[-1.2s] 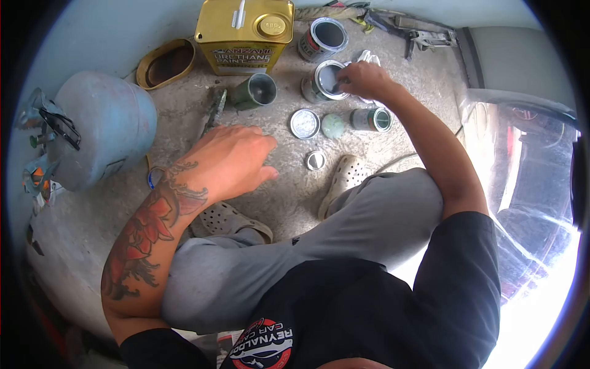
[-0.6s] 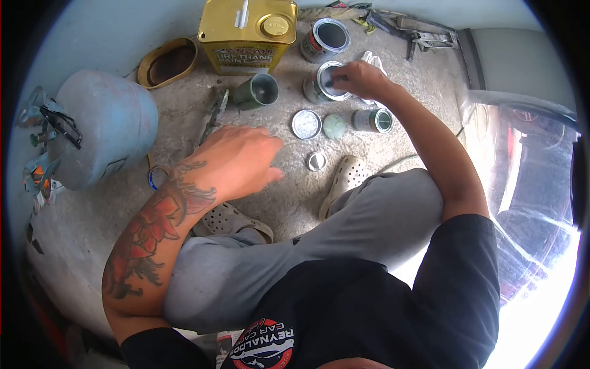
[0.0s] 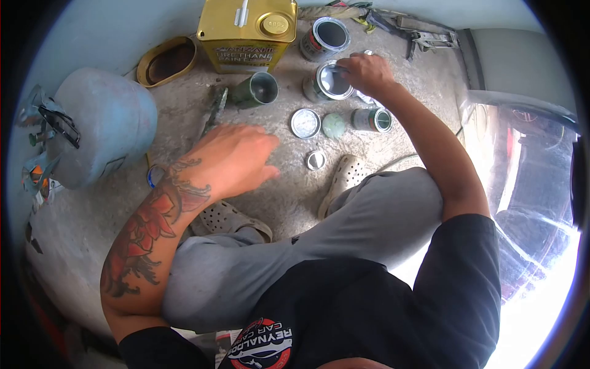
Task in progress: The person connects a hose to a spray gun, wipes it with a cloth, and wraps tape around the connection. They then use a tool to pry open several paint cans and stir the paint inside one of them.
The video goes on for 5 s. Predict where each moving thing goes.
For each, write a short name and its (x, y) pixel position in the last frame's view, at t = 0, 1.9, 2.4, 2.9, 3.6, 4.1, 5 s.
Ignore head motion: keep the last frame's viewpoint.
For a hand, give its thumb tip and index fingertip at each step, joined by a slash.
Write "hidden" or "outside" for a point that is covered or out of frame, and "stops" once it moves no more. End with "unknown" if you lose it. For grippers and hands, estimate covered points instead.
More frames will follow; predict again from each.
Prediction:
black-handled putty knife: (340, 70) (344, 72) (330, 82) (341, 80) (343, 71) (333, 79) (343, 67)

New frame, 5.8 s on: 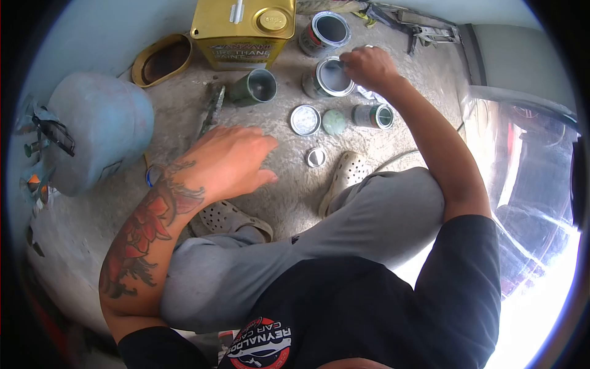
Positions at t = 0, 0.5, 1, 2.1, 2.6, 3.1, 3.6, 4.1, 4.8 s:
black-handled putty knife: (343, 64) (331, 78) (341, 72) (337, 80) (340, 64) (342, 75) (360, 69) (376, 66) (392, 66)
left hand: (264, 175)/(266, 142) (265, 174)/(265, 141) (263, 176)/(264, 143) (263, 179)/(266, 146) (268, 176)/(270, 141) (273, 166)/(273, 132) (271, 165)/(273, 130) (291, 136)/(294, 97) (320, 32)/(306, 20)
right hand: (345, 66)/(344, 63) (337, 76)/(331, 70) (345, 72)/(345, 69) (342, 80)/(336, 73) (350, 71)/(345, 68) (346, 74)/(341, 73) (368, 71)/(364, 60) (393, 66)/(391, 56) (403, 68)/(402, 58)

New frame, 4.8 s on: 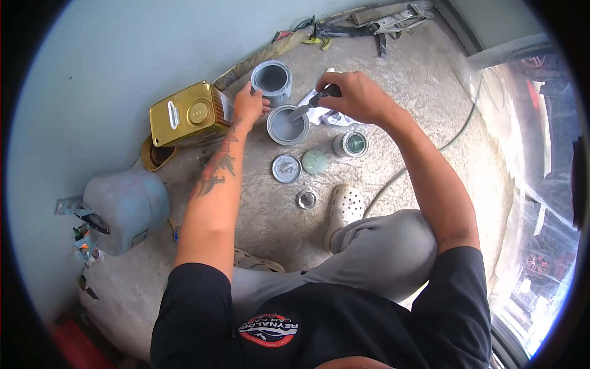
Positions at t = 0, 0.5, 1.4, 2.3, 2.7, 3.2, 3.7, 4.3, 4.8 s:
black-handled putty knife: (314, 101) (319, 101) (316, 81) (321, 76) (315, 71) (307, 87) (319, 82) (299, 69) (288, 68)
can of dark paint: (272, 82) (286, 85) (283, 87) (288, 84) (286, 84) (287, 81) (285, 84) (276, 85) (276, 85)
left hand: (261, 88)/(250, 79) (268, 85)/(269, 69) (260, 84)/(266, 64) (267, 79)/(270, 65) (265, 78)/(268, 75) (267, 78)/(268, 64) (262, 79)/(266, 67) (255, 120)/(245, 97) (300, 141)/(268, 110)
right hand: (326, 98)/(324, 86) (331, 97)/(330, 87) (332, 71)/(334, 69) (333, 67)/(340, 67) (331, 63)/(336, 56) (332, 94)/(313, 85) (350, 84)/(329, 79) (321, 70)/(311, 61) (308, 67)/(304, 55)

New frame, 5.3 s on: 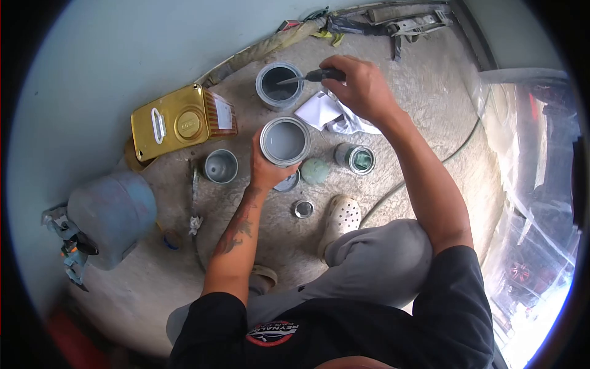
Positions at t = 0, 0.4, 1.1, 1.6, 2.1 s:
black-handled putty knife: (310, 77) (311, 71) (328, 70) (329, 71) (324, 70)
can of light gray paint: (285, 142) (262, 131) (248, 31) (254, 47) (252, 56)
left hand: (299, 157)/(268, 123) (282, 153)/(242, 114) (252, 66)/(225, 6) (246, 71)/(241, 13) (236, 77)/(242, 20)
right hand: (327, 79)/(326, 64) (326, 72)/(326, 59) (341, 72)/(341, 57) stops

